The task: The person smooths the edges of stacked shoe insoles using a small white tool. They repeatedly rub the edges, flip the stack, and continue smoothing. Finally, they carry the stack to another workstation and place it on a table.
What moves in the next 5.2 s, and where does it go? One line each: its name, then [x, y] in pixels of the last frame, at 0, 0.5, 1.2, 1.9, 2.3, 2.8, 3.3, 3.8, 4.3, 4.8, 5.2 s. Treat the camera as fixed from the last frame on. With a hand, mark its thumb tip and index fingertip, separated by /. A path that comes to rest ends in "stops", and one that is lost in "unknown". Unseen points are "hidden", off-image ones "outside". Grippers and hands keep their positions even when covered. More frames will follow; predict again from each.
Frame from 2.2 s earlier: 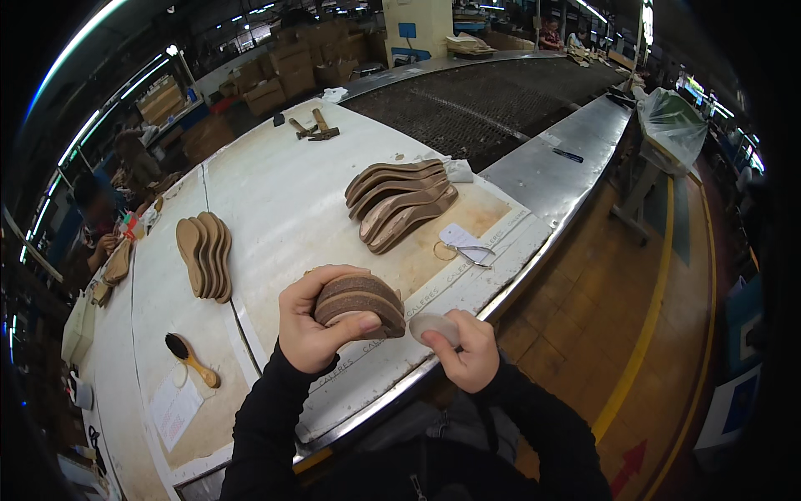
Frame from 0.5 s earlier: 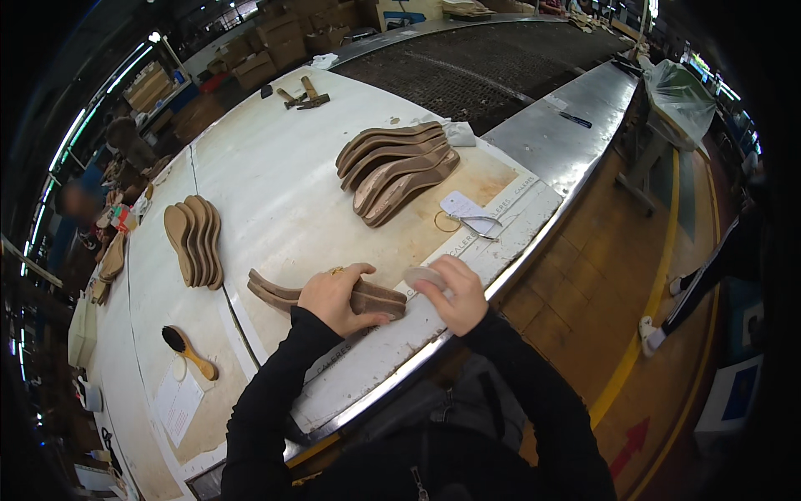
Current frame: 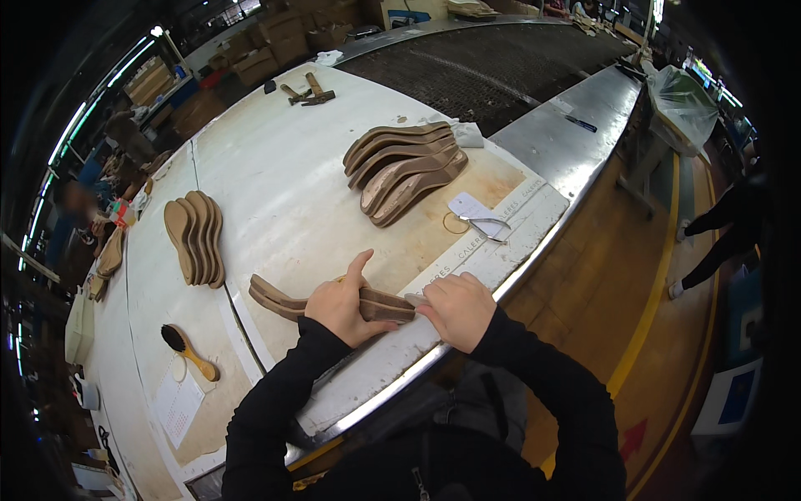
small white round smoothing tool: [419, 301] [410, 307] [437, 306] [378, 302] [428, 307] [432, 305] [410, 269] [377, 264] [448, 265] [419, 243] [399, 256]
pair of stacked brown insoles: [330, 303] [329, 307] [332, 308] [325, 300] [331, 302] [328, 300] [402, 318] [394, 316] [376, 290] [389, 305] [386, 304]
left hand: [393, 330]/[366, 249] [394, 333]/[374, 256] [397, 328]/[381, 270] [392, 323]/[377, 277] [396, 322]/[379, 283] [404, 326]/[394, 295] [453, 311]/[439, 266] [421, 300]/[407, 259] [403, 299]/[386, 260] [421, 329]/[407, 277] [416, 323]/[402, 273]
right hand: [421, 311]/[434, 307] [412, 314]/[424, 311] [430, 311]/[438, 305] [387, 310]/[396, 298] [424, 316]/[433, 308] [432, 309]/[442, 302] [416, 283]/[433, 255] [388, 288]/[400, 261] [420, 281]/[435, 267] [407, 269]/[424, 243] [400, 283]/[414, 261]

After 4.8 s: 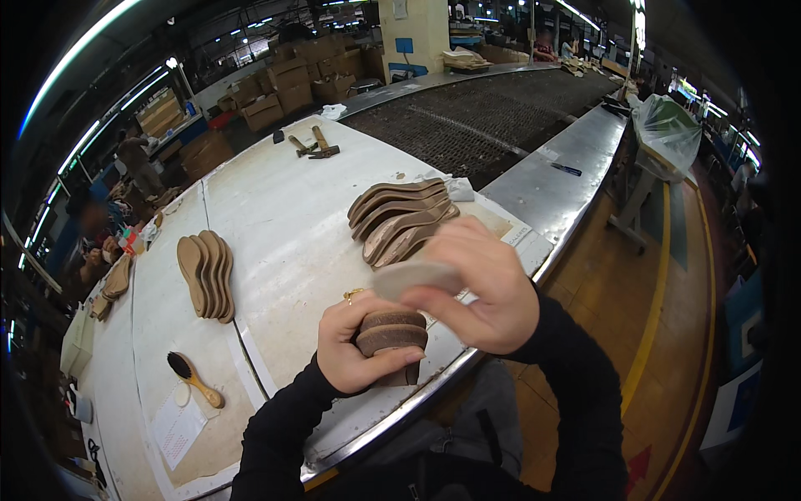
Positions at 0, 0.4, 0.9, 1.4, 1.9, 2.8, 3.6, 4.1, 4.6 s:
small white round smoothing tool: [417, 281] [402, 293] [389, 282] [421, 334] [445, 310] [436, 318] [437, 322] [439, 317] [441, 304]
pair of stacked brown insoles: [392, 338] [389, 337] [376, 333] [359, 322] [312, 326] [252, 262] stops
thick stack of brown insoles: [402, 218] [402, 218] [402, 218] [402, 218] [402, 218] [402, 218] [408, 199] [349, 195] [356, 333]
left hand: [419, 355]/[407, 313] [414, 351]/[403, 309] [398, 336]/[384, 299] [369, 321]/[357, 284] [306, 335]/[289, 298] [368, 283]/[341, 245] [386, 218]/[356, 180] [349, 226]/[326, 206] [318, 305]/[328, 277]
right hand: [407, 301]/[421, 281] [402, 315]/[413, 296] [386, 298]/[404, 286] [417, 334]/[415, 327] [441, 310]/[441, 307] [431, 321]/[444, 329] [430, 323]/[447, 333] [436, 315]/[446, 323] [434, 301]/[430, 292]

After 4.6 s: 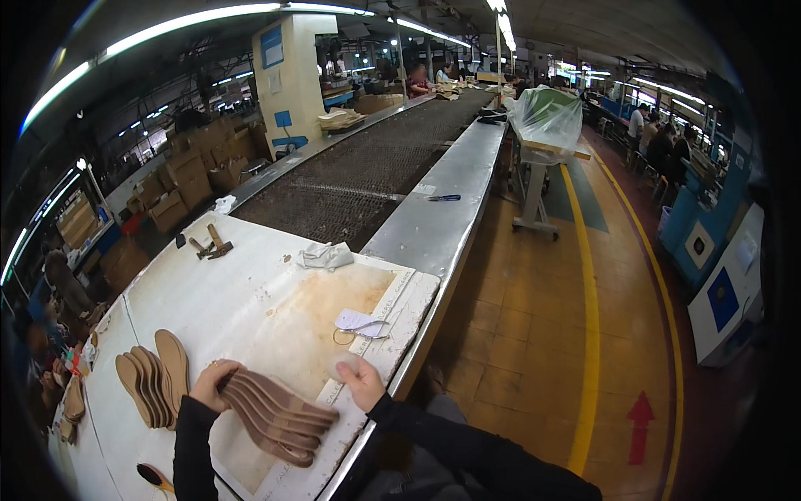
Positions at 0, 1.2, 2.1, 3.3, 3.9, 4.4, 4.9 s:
small white round smoothing tool: [347, 367] hidden [322, 397] [354, 387] [376, 412] [359, 406] [332, 383]
thick stack of brown insoles: [277, 415] [274, 356] [279, 323] [269, 331] stops
single brown insole: hidden hidden [271, 313] [291, 395] [290, 397] [288, 401] [294, 404]
left hand: [241, 398]/[241, 371] [289, 365]/[258, 304] [296, 332]/[283, 289] [345, 425]/[335, 410] [352, 428]/[343, 414] [347, 425]/[339, 414] [308, 409]/[299, 393]
right hand: [338, 366]/[334, 359] [309, 416]/[308, 405] [317, 401]/[317, 390] [352, 395]/[353, 390] [369, 416]/[374, 412] [359, 411]/[364, 408] [329, 394]/[335, 385]

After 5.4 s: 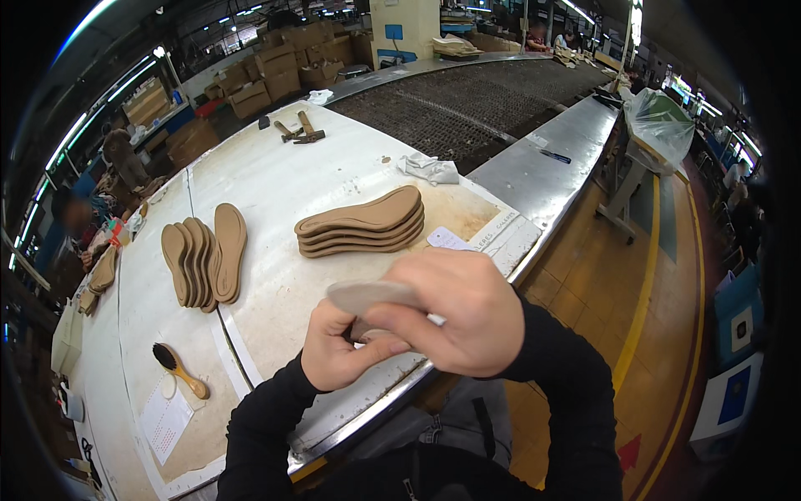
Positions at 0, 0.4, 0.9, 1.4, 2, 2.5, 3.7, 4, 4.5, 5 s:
small white round smoothing tool: [374, 297] [450, 323] [399, 305] [462, 309] [398, 345] [446, 311] [423, 300] [465, 284] [433, 276] [414, 258]
single brown insole: [368, 331] [396, 347] [383, 339] [338, 303] [350, 320] [352, 315] [394, 305] [393, 299] [372, 299] [353, 299]
left hand: [402, 344]/[400, 308] [413, 358]/[412, 326] [407, 349]/[409, 319] [292, 289]/[301, 265] [293, 277]/[294, 260] [389, 329]/[399, 306] [427, 313]/[430, 292] [405, 306]/[398, 276] [375, 296]/[368, 270] [340, 293]/[333, 265]
right hand: [382, 318]/[399, 298] [442, 339]/[459, 329] [403, 320]/[418, 308] [452, 320]/[451, 316] [401, 354]/[407, 347] [443, 319]/[445, 309] [437, 304]/[445, 290] [449, 302]/[466, 286] [430, 286]/[443, 275] [407, 272]/[409, 255]

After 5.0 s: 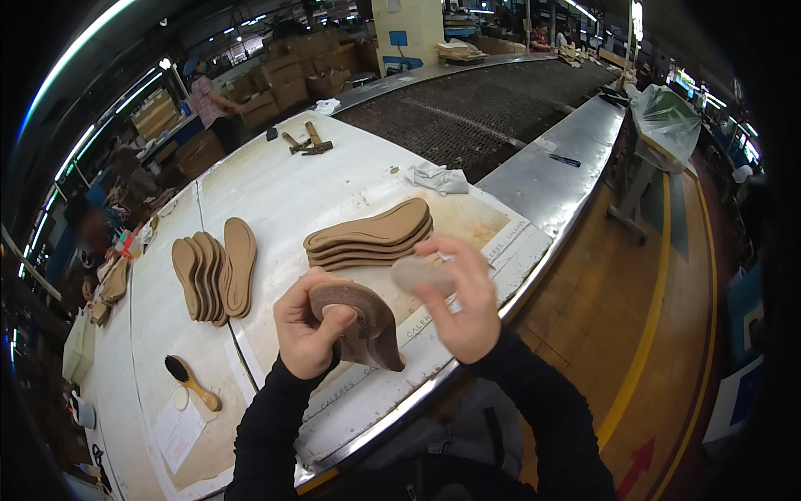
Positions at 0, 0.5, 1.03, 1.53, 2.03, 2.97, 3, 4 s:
small white round smoothing tool: [423, 277] [381, 287] [430, 308] [437, 308] [433, 308] [448, 312] [441, 314] [396, 356]
thick stack of brown insoles: [370, 238] [370, 238] [370, 238] [370, 238] [370, 238] [364, 305] [363, 305] [348, 324]
single brown insole: [360, 322] [354, 328] [337, 315] [210, 249] [228, 264] stops
left hand: [349, 313]/[343, 283] [359, 317]/[339, 284] [325, 304]/[312, 274] [200, 274]/[194, 261] [395, 279]/[387, 233] [378, 342]/[392, 304] [381, 341]/[393, 302] [416, 378]/[407, 334]
right hand: [416, 290]/[419, 274] [370, 298]/[382, 291] [421, 316]/[424, 309] [431, 309]/[436, 313] [428, 312]/[435, 315] [450, 318]/[438, 299] [445, 318]/[433, 298] [404, 364]/[401, 354]

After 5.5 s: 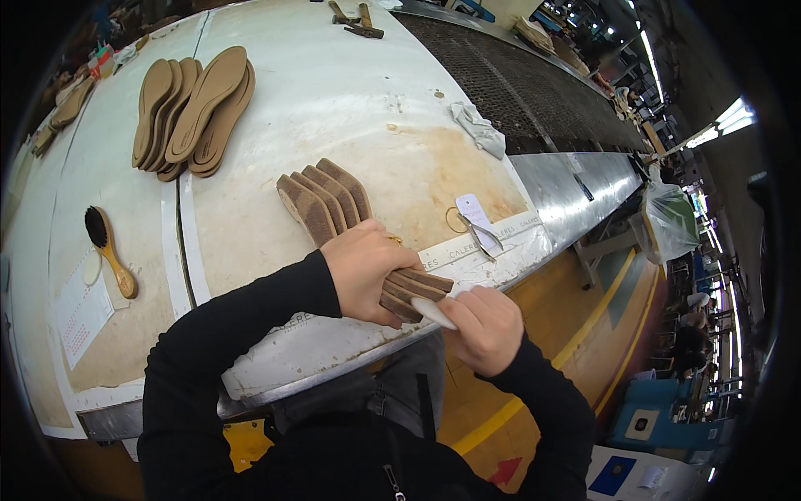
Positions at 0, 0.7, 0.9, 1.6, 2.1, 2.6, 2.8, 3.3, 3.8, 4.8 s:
small white round smoothing tool: [433, 312] [467, 311] [420, 308] [423, 303] [408, 291] [417, 289] [459, 297] [473, 290] [568, 259] [485, 317]
thick stack of brown insoles: [360, 244] [358, 242] [360, 243] [359, 241] [360, 240] [360, 241] [363, 241] [361, 246] [487, 308] [460, 315]
left hand: [398, 323]/[411, 278] [399, 323]/[410, 277] [398, 324]/[410, 278] [398, 327]/[428, 278] [395, 326]/[424, 273] [393, 328]/[433, 278] [390, 329]/[431, 279] [397, 319]/[433, 269] [479, 367]/[496, 252] [451, 367]/[466, 255]
right hand: [448, 318]/[447, 312] [476, 324]/[474, 318] [440, 315]/[436, 302] [446, 309]/[442, 301] [435, 296]/[430, 286] [444, 297]/[443, 288] [463, 307]/[466, 302] [470, 294]/[476, 280] [564, 261]/[576, 238] [482, 323]/[494, 309]

